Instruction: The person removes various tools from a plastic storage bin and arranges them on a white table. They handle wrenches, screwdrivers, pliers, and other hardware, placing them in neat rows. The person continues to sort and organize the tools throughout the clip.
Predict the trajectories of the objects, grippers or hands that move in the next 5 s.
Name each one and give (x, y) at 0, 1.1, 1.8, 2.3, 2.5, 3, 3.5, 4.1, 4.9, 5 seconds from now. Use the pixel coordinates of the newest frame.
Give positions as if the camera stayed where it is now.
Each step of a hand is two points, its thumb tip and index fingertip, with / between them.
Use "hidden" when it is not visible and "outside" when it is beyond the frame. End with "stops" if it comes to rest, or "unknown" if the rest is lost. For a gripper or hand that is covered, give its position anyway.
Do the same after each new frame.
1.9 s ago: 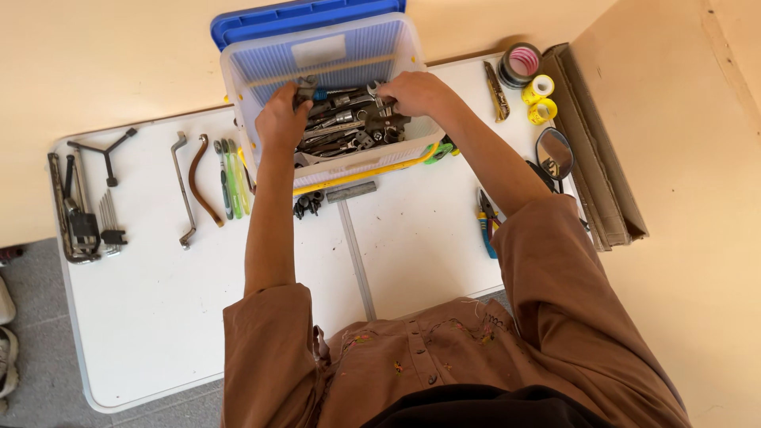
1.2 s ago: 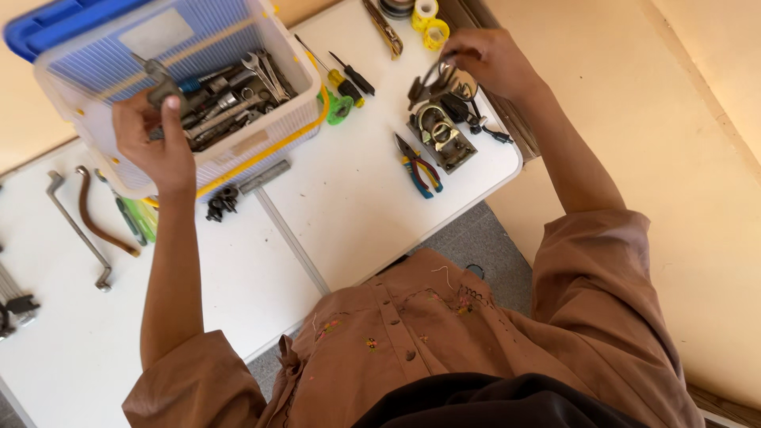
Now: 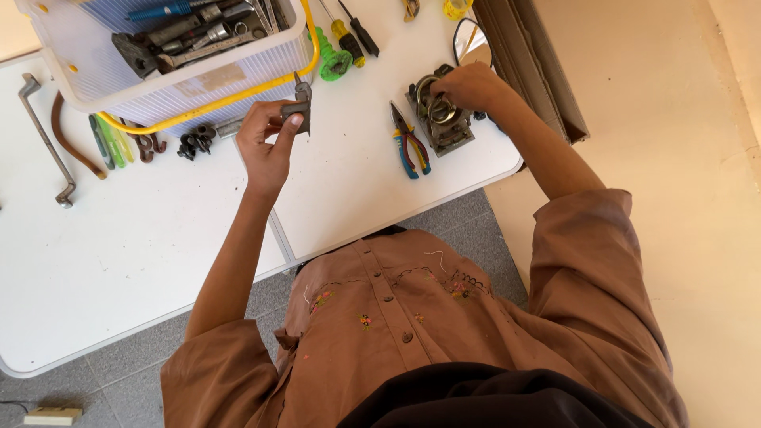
flat grey metal bracket: (297, 112) (372, 107) (433, 110) (453, 106) (452, 110) (458, 112) (461, 104) stops
left hand: (299, 115)/(295, 111) (369, 108)/(370, 100) (420, 116)/(413, 97) (354, 131)/(348, 118) (361, 136)/(357, 125) (357, 141)/(353, 129) (356, 134)/(351, 119) (150, 6)/outside (176, 4)/outside (175, 5)/outside
right hand: (446, 95)/(439, 94) (443, 87)/(437, 71) (451, 109)/(446, 106) (464, 103)/(465, 100) (463, 106)/(467, 104) (470, 112)/(475, 109) (461, 104)/(494, 72) (272, 3)/outside (308, 74)/(313, 50) (307, 75)/(324, 66)

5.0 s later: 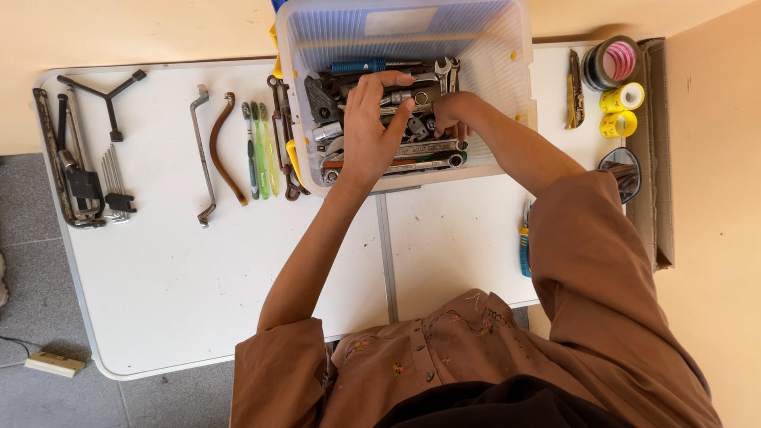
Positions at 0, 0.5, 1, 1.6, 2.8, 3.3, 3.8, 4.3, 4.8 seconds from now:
small black rubber plug: hidden hidden (405, 114) (399, 112) (383, 71) (319, 193) (315, 216) (317, 198) (322, 197)
bunch of black rubber plugs: hidden hidden hidden hidden (488, 96) (458, 183) (387, 221) stops
left hand: (408, 101)/(404, 80) (408, 104)/(407, 89) (424, 123)/(409, 104) (419, 113)/(401, 95) (387, 86)/(378, 67) (337, 197)/(303, 193) (324, 223)/(305, 210) (330, 204)/(310, 194) (329, 208)/(315, 189)
right hand: (435, 141)/(450, 135) (446, 117)/(446, 114) (420, 106)/(415, 106) (427, 132)/(436, 120) (491, 71)/(485, 90) (465, 157)/(450, 167) (388, 211)/(385, 207) stops

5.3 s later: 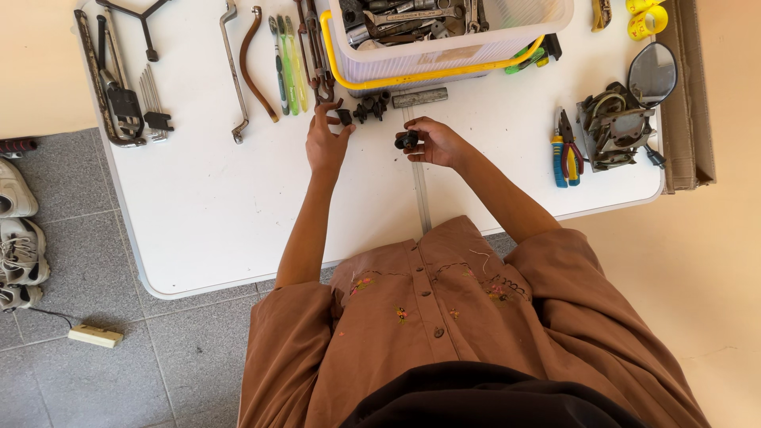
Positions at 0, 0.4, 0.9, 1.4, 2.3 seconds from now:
bunch of black rubber plugs: (407, 140) (406, 141) (401, 142) (397, 124) (400, 136)
left hand: (353, 129)/(332, 108) (349, 136)/(333, 113) (352, 132)/(342, 114) (349, 133)/(339, 115) (331, 140)/(329, 128)
right hand: (413, 125)/(409, 126) (411, 127)/(409, 127) (406, 130)/(402, 129) (396, 120)/(408, 112) (406, 149)/(407, 120)

